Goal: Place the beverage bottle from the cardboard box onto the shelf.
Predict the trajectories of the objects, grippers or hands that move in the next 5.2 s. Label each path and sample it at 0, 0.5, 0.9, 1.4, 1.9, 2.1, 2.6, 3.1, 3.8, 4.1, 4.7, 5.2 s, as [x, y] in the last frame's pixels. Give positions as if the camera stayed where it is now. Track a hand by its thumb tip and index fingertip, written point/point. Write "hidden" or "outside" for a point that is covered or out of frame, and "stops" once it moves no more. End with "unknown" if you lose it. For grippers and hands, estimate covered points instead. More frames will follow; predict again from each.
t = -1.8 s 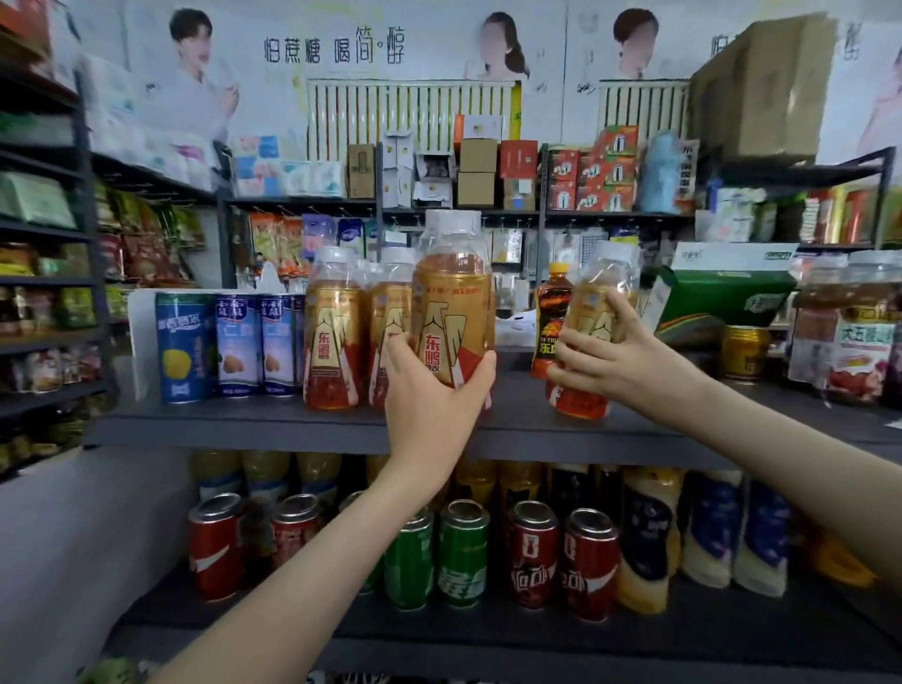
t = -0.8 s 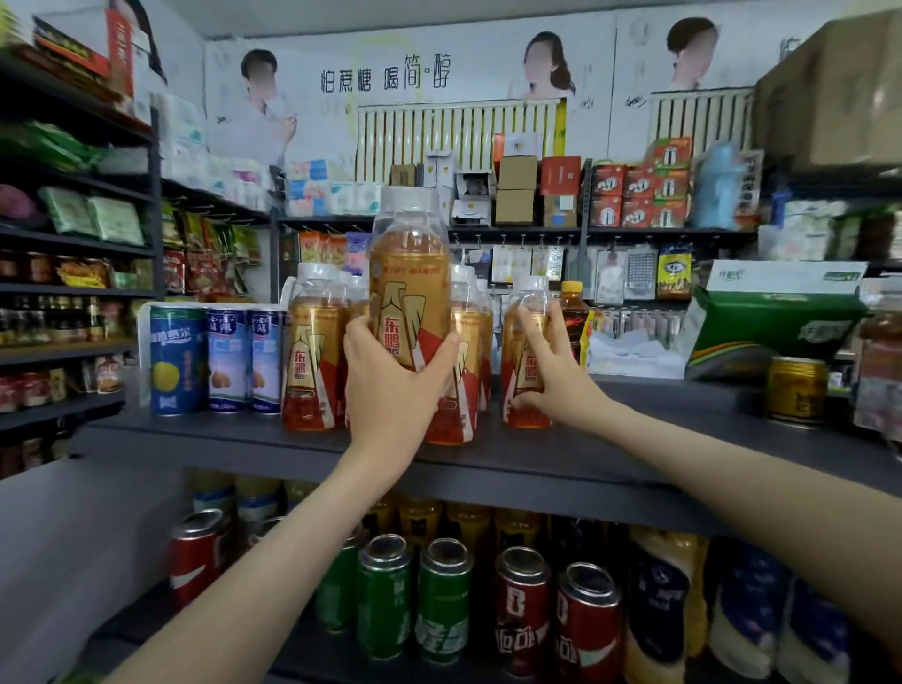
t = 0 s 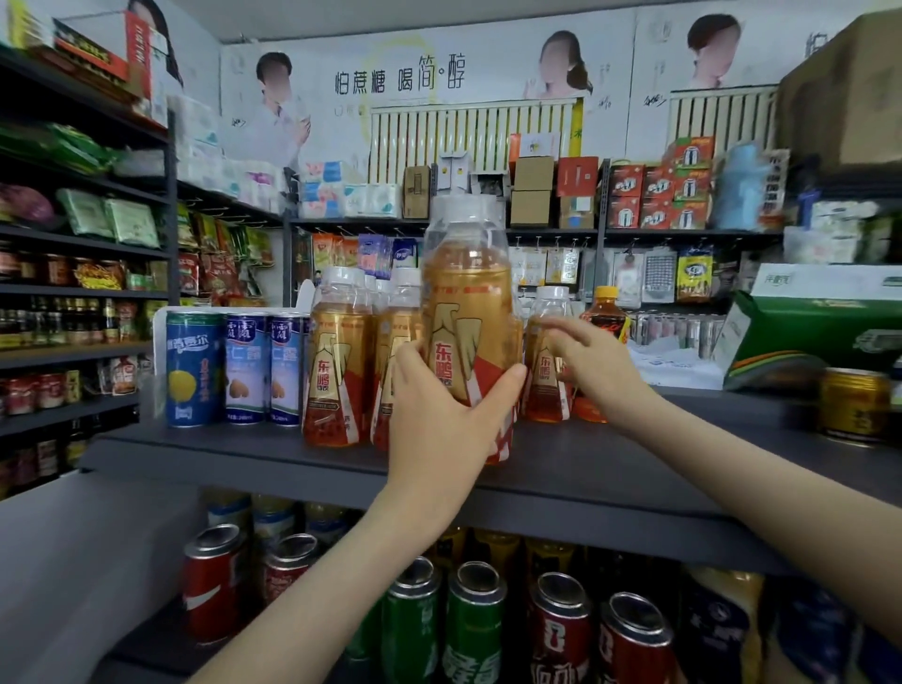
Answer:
gold and red drink bottle with white cap: [468, 324] [598, 356] [584, 368] [569, 363] [552, 356] [549, 356] [553, 360] [553, 360] hidden hidden hidden hidden
left hand: [523, 368]/[440, 333] [616, 416]/[552, 332] [509, 429]/[513, 327] [503, 440]/[502, 335] [496, 440]/[500, 341] [496, 438]/[506, 348] [500, 430]/[516, 345] outside/[399, 641] outside outside outside outside
right hand: [548, 331]/[532, 317] [576, 385]/[582, 350] [572, 386]/[590, 332] [543, 417]/[577, 304] [532, 409]/[562, 305] [531, 407]/[542, 315] [538, 382]/[549, 308] outside/[432, 619] outside outside outside outside

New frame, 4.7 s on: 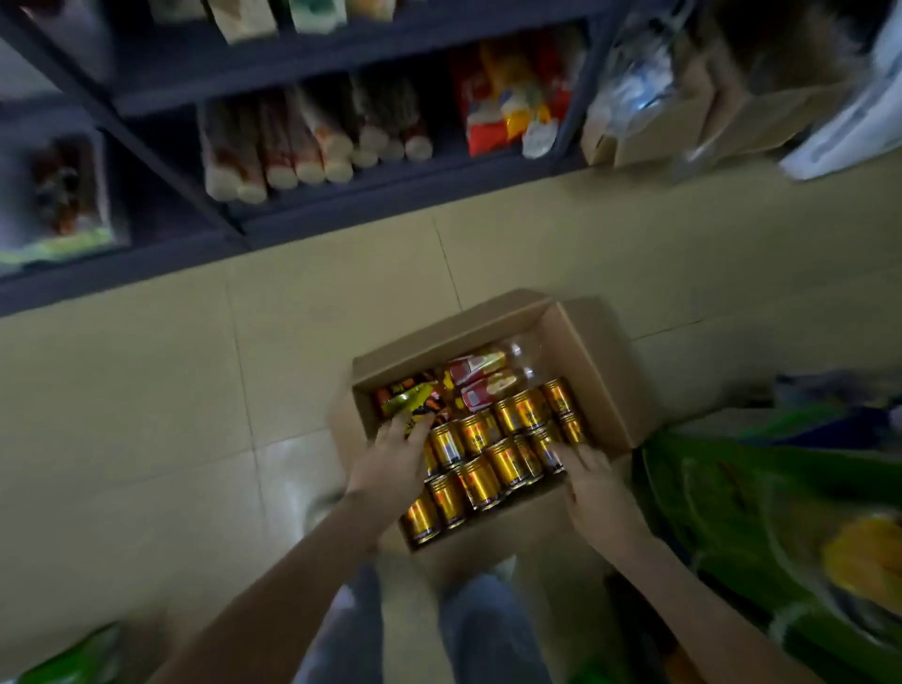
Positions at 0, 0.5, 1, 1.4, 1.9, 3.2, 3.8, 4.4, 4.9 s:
gold and red drink bottle with white cap: [493, 386] [493, 386] [496, 390] [490, 372] [403, 296] [442, 209] hidden hidden hidden
gold and red drink bottle with white cap: [482, 364] [482, 364] [482, 364] [482, 364] [482, 364] [585, 257] hidden hidden hidden
left hand: [421, 450]/[428, 404] [453, 392]/[448, 363] [458, 411]/[454, 375] [468, 411]/[452, 375] [406, 312]/[406, 311] [454, 263]/[434, 246] unknown
right hand: [570, 487]/[547, 436] [497, 398]/[478, 372] [503, 410]/[492, 378] [475, 397]/[469, 364] [478, 367]/[501, 337] [526, 330]/[643, 216] unknown

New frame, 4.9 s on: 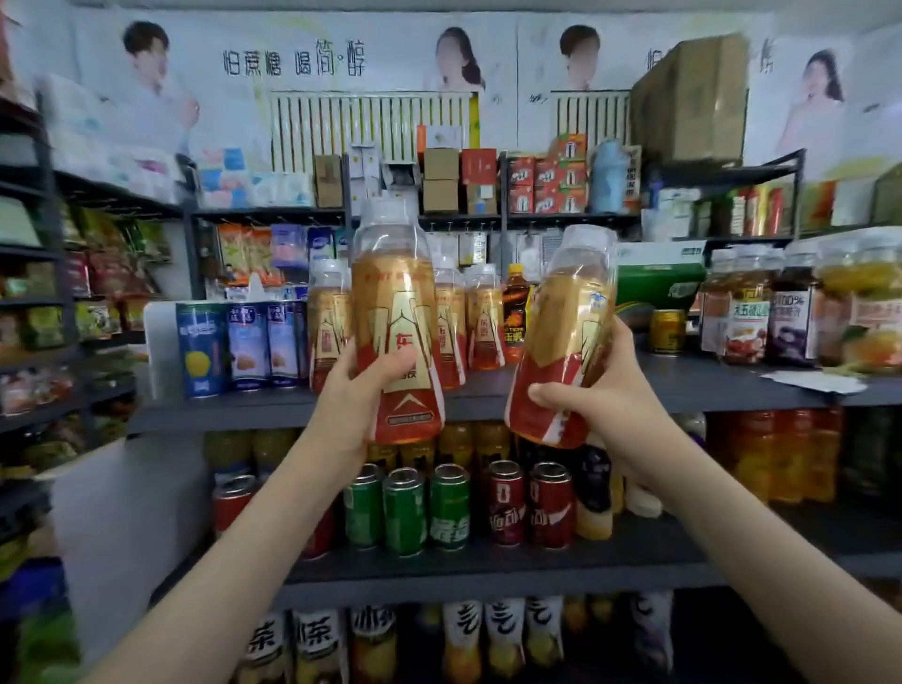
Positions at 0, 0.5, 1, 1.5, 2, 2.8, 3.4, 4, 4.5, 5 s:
gold and red drink bottle with white cap: [396, 322] [397, 287] [398, 307] [405, 315] [503, 318] [516, 321] [501, 321] [490, 322] stops
gold and red drink bottle with white cap: [564, 336] [517, 310] [503, 323] [483, 320] [482, 319] [479, 318] [479, 318] hidden hidden hidden
left hand: [421, 360]/[405, 329] [421, 315]/[404, 293] [416, 327]/[403, 310] [428, 333]/[409, 318] [517, 325]/[485, 309] [460, 355]/[450, 301] [463, 356]/[447, 300] [461, 356]/[445, 300] [465, 369]/[448, 319] [325, 631]/[309, 582]
right hand: [529, 392]/[580, 310] [482, 353]/[535, 267] [491, 334]/[503, 306] [467, 324]/[493, 323] [508, 314]/[489, 319] [507, 334]/[528, 304] [494, 345]/[514, 304] [492, 352]/[502, 298] [491, 368]/[492, 305] [346, 603]/[338, 551]

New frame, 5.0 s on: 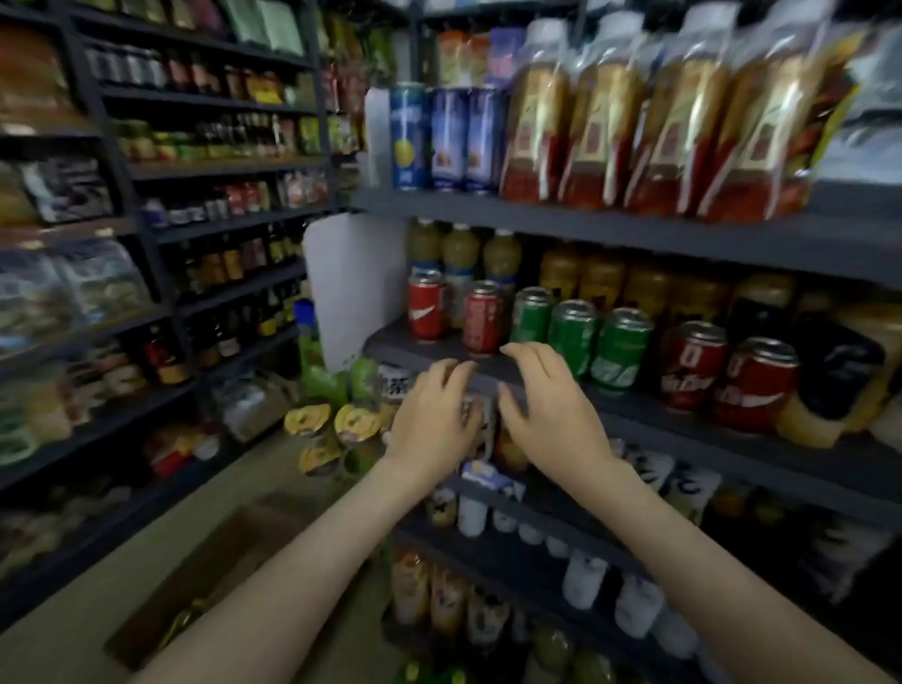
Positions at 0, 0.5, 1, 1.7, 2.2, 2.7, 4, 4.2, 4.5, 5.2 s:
black and yellow Hi-Tiger bottle: hidden [174, 640] [174, 640] [174, 640] [175, 636] [116, 604] [70, 570] [45, 510] [2, 424] [48, 313]
black and yellow Hi-Tiger bottle: hidden hidden [162, 623] [162, 623] [162, 623] [162, 623] [158, 545] [117, 499] [72, 416] [134, 329]
left hand: [478, 400]/[472, 360] [178, 614]/[176, 582] [66, 591]/[76, 566] [156, 637]/[157, 613] [178, 650]/[187, 611] [123, 622]/[103, 590] [68, 563]/[71, 563] [42, 495]/[66, 512] outside/[34, 423] [5, 315]/[95, 324]
right hand: [499, 383]/[501, 341] [230, 543]/[246, 497] [174, 550]/[182, 512] [209, 594]/[200, 566] [203, 633]/[204, 611] [167, 625]/[152, 594] [175, 544]/[149, 529] [130, 512]/[105, 479] [86, 437]/[47, 397] [83, 331]/[170, 291]

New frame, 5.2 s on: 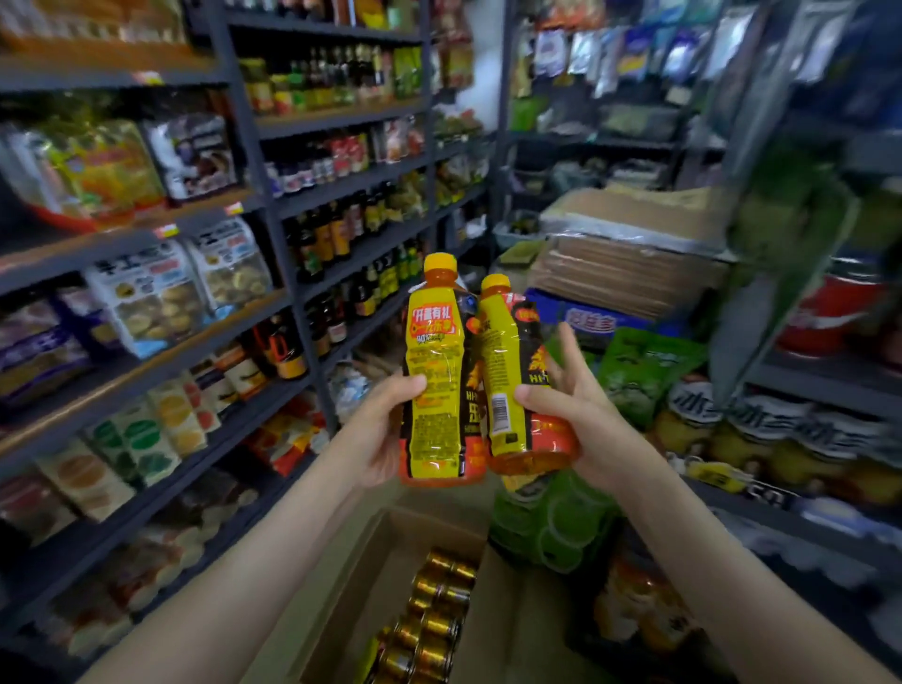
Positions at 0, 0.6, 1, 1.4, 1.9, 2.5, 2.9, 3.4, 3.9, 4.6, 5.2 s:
black and yellow Hi-Tiger bottle: [441, 371] outside hidden outside outside outside outside outside outside outside outside
black and yellow Hi-Tiger bottle: [519, 378] outside hidden hidden outside outside outside outside outside outside outside
left hand: [441, 393]/[461, 374] outside unknown
right hand: [503, 399]/[546, 316] outside unknown

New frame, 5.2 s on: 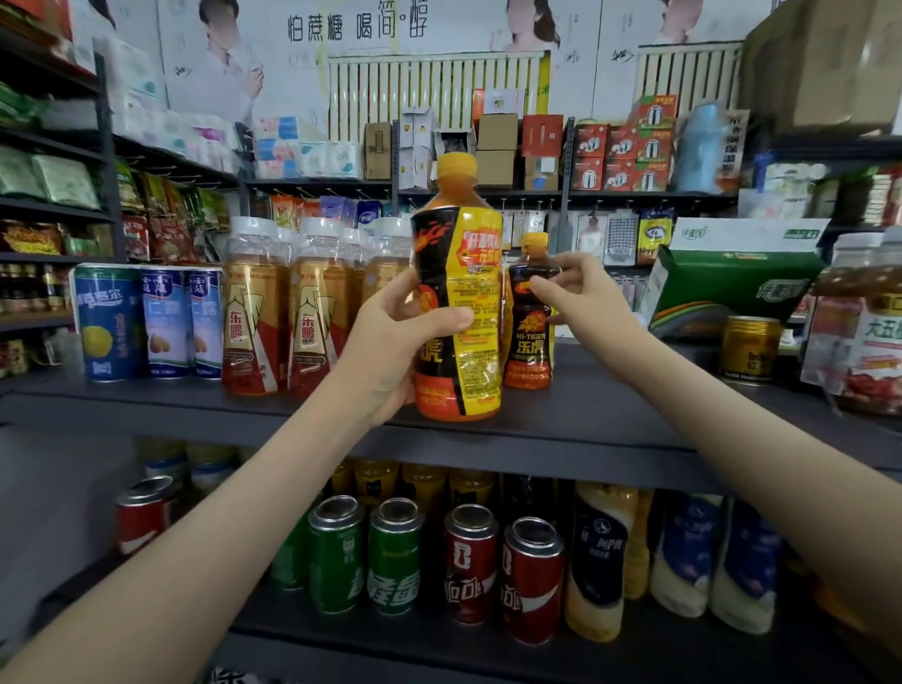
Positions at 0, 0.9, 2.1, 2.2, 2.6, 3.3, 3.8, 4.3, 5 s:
black and yellow Hi-Tiger bottle: [458, 289] [566, 316] [531, 314] [530, 314] [527, 313] hidden hidden hidden hidden
left hand: [479, 325]/[462, 276] [492, 347]/[496, 271] [486, 366]/[484, 282] [485, 366]/[485, 282] [485, 370]/[491, 299] outside unknown
right hand: [530, 274]/[549, 253] [558, 329]/[572, 279] [528, 333]/[566, 252] [530, 335]/[566, 252] [531, 353]/[556, 276] outside outside outside outside

